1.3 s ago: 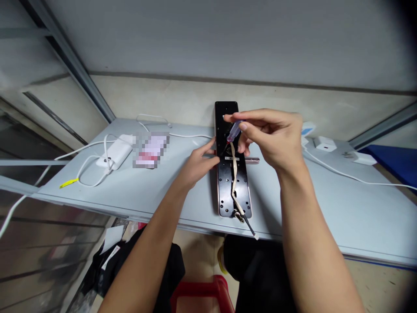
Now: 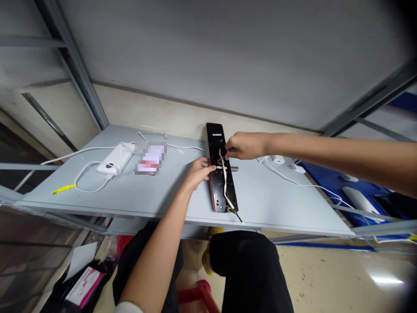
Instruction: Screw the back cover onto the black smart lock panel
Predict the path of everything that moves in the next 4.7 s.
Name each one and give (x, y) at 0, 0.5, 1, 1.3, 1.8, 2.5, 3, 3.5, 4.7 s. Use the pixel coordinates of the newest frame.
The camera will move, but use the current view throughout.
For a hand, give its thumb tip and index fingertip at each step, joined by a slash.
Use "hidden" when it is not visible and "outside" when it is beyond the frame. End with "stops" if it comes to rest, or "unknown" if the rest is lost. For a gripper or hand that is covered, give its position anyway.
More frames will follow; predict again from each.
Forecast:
right hand: (227, 155)/(233, 160) (228, 150)/(225, 155) (223, 161)/(232, 160) (226, 158)/(233, 159) (233, 150)/(237, 161) (227, 152)/(229, 153) (221, 153)/(226, 153) (228, 155)/(221, 152) (231, 154)/(220, 155)

